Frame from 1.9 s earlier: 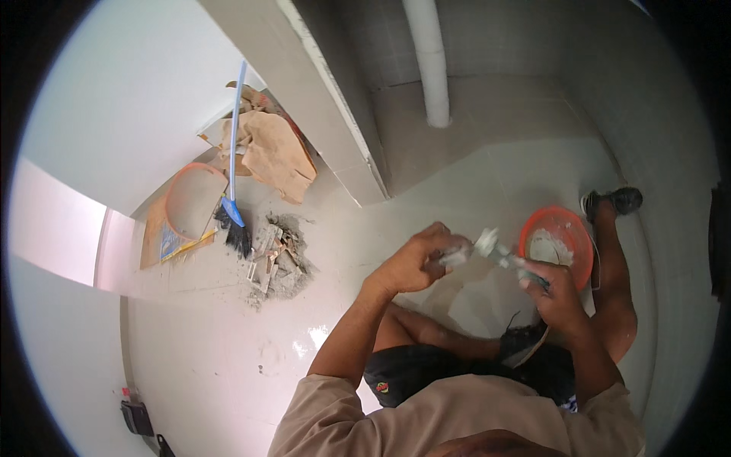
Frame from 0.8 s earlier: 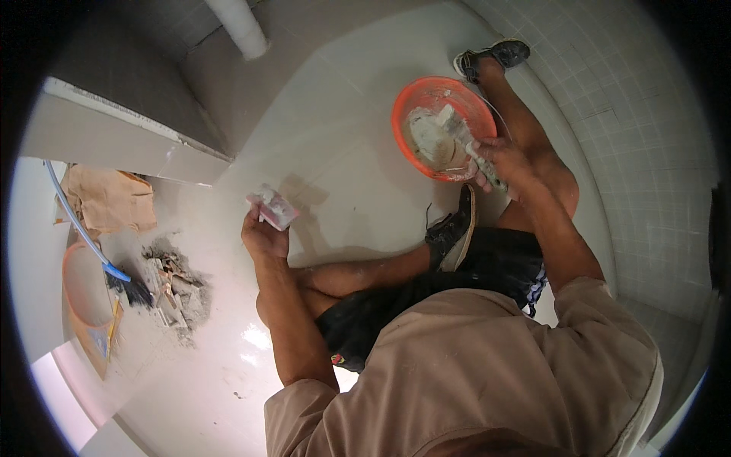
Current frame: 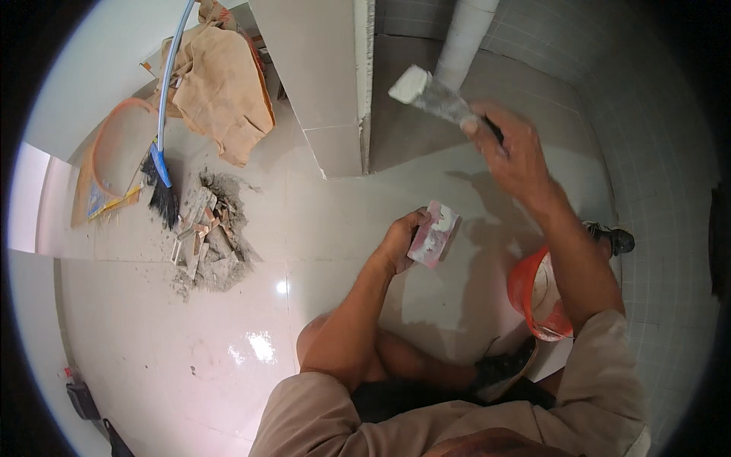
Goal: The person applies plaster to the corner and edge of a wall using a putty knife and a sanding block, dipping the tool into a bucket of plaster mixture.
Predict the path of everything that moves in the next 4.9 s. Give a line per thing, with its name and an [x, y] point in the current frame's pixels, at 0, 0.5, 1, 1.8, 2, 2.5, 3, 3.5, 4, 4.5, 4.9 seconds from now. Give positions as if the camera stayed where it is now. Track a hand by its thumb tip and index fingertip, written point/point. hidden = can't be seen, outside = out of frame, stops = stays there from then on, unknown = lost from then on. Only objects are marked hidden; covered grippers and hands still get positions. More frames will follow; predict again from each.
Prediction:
metal putty knife: [445, 105] [423, 36] [472, 30] [419, 18] [422, 51] [430, 79] [425, 36] [406, 40] [391, 21] [467, 209] [439, 124]
pink sanding block (float): [434, 234] [437, 234] [435, 233] [439, 234] [438, 233] [438, 233] [439, 234] [438, 234] [436, 229] [416, 214] [417, 215]
left hand: [426, 215]/[442, 214] [430, 214]/[445, 214] [427, 213]/[443, 209] [431, 215]/[446, 213] [432, 217]/[448, 210] [431, 215]/[446, 211] [431, 216]/[447, 211] [433, 217]/[447, 213] [429, 212]/[445, 210] [397, 197]/[417, 189] [403, 195]/[419, 190]
right hand: [469, 124]/[470, 118] [442, 42]/[442, 40] [486, 50]/[481, 35] [449, 73]/[423, 28] [442, 101]/[423, 57] [435, 128]/[428, 82] [428, 95]/[430, 42] [407, 101]/[409, 47] [408, 85]/[404, 27] [475, 240]/[483, 206] [455, 180]/[450, 133]

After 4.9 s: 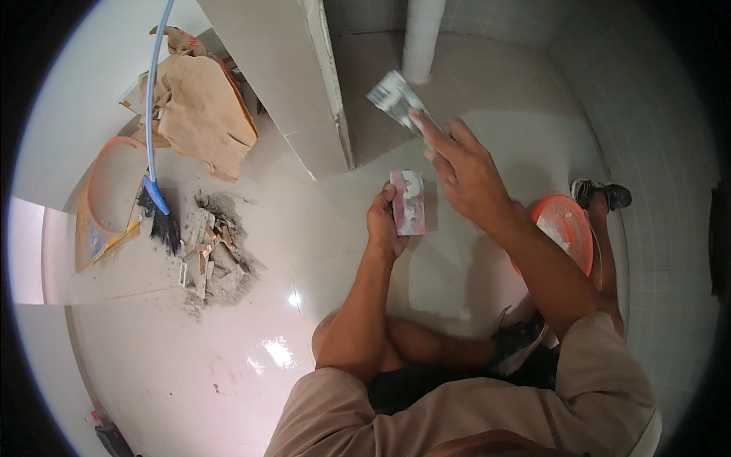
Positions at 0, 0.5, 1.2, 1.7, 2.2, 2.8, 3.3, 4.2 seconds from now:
metal putty knife: [408, 111] [375, 81] [515, 249] [517, 257] [509, 264] [503, 270] stops
pink sanding block (float): [408, 202] [410, 203] [330, 131] [234, 15] hidden hidden hidden [320, 67]
left hand: [390, 185]/[406, 178] [394, 188]/[409, 179] [330, 149]/[301, 140] [220, 10]/[205, 1] unknown
right hand: [434, 160]/[419, 116] [407, 123]/[382, 82] [513, 279]/[530, 241] [515, 285]/[528, 248] [508, 295]/[520, 258] [502, 299]/[514, 260] stops

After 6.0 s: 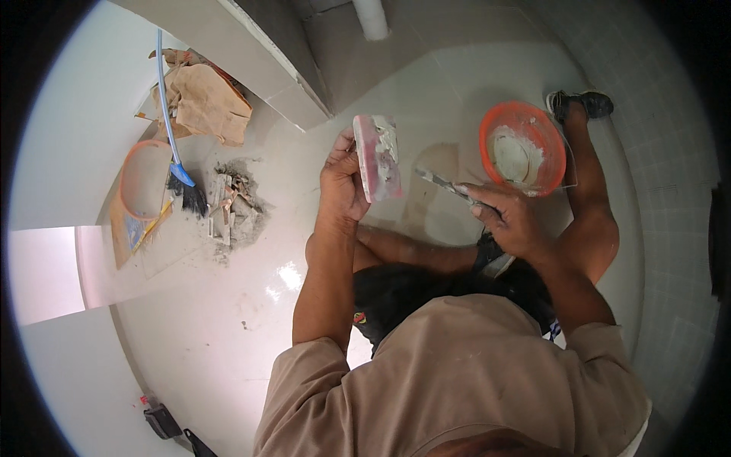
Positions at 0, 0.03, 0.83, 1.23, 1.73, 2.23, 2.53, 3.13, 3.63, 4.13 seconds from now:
metal putty knife: [455, 190] [451, 193] [435, 187] [460, 165] [431, 133] [333, 43] [341, 61] [326, 56] [327, 55] [333, 47]
pink sanding block (float): [376, 158] [378, 161] [397, 177] [376, 152] [377, 162] [406, 165] [414, 166] stops
left hand: [367, 151]/[369, 126] [367, 152]/[370, 126] [384, 163]/[398, 144] [358, 145]/[363, 125] [369, 146]/[376, 130] [403, 157]/[411, 147] [409, 161]/[420, 151] stops
right hand: [478, 207]/[465, 179] [480, 208]/[465, 181] [458, 191]/[442, 192] [473, 182]/[461, 160] [471, 145]/[447, 128] [362, 46]/[347, 36] [358, 60]/[348, 53] [340, 54]/[335, 48] [343, 55]/[337, 47] [353, 43]/[346, 34]

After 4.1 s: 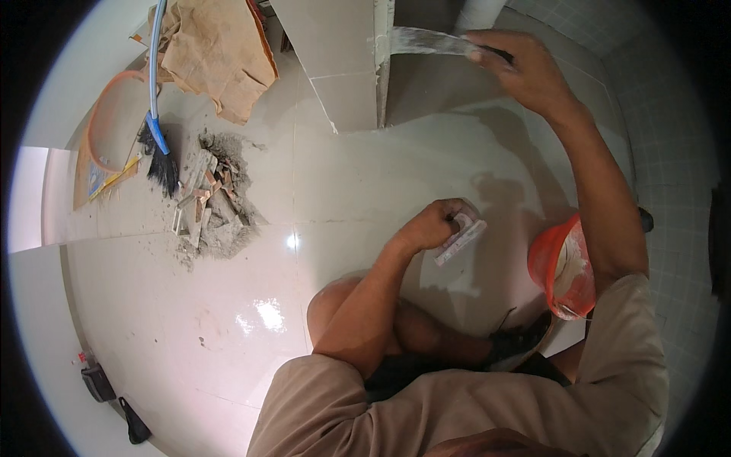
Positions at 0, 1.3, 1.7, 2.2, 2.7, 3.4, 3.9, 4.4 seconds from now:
metal putty knife: [445, 45] [560, 265] [541, 278] [574, 266] hidden hidden hidden hidden
pink sanding block (float): [460, 241] [443, 232] [437, 234] [431, 221] [446, 212] [459, 216] stops
orange plaster bucket: [565, 267] [578, 262] [559, 278] stops
left hand: [460, 228]/[476, 219] [446, 218]/[457, 213] [440, 220]/[453, 214] [437, 208]/[448, 203] [445, 202]/[455, 189] [459, 204]/[469, 192] stops
right hand: [479, 57]/[472, 38] [573, 273]/[573, 270] [559, 293]/[553, 286] [588, 290]/[584, 273] unknown

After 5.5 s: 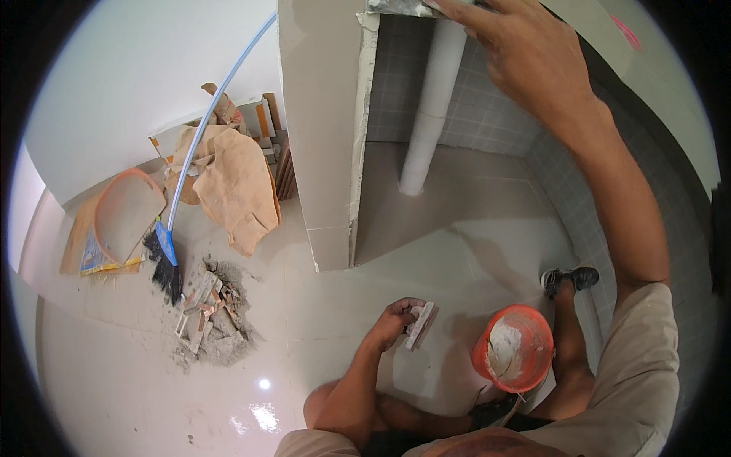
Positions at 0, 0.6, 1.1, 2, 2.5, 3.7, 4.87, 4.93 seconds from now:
metal putty knife: [411, 7] outside outside outside [423, 15] [423, 57] [394, 129] [397, 112]
right hand: [493, 33]/[449, 4] [482, 7]/outside outside [499, 30]/outside [507, 53]/[436, 10] [452, 108]/[431, 62] [407, 166]/[404, 124] [405, 162]/[408, 118]

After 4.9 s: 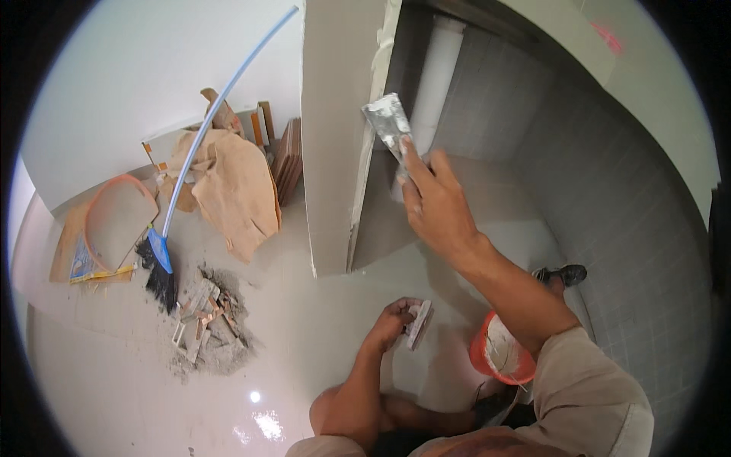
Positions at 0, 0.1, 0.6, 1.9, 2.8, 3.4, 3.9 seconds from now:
metal putty knife: [395, 133] [399, 116] [410, 26] [394, 99] [408, 101] [379, 151] [390, 172]
right hand: [406, 167]/[405, 127] [406, 163]/[409, 122] [404, 59]/[415, 33] [426, 143]/[403, 106] [404, 150]/[412, 104] [379, 195]/[389, 157] [431, 199]/[401, 167]

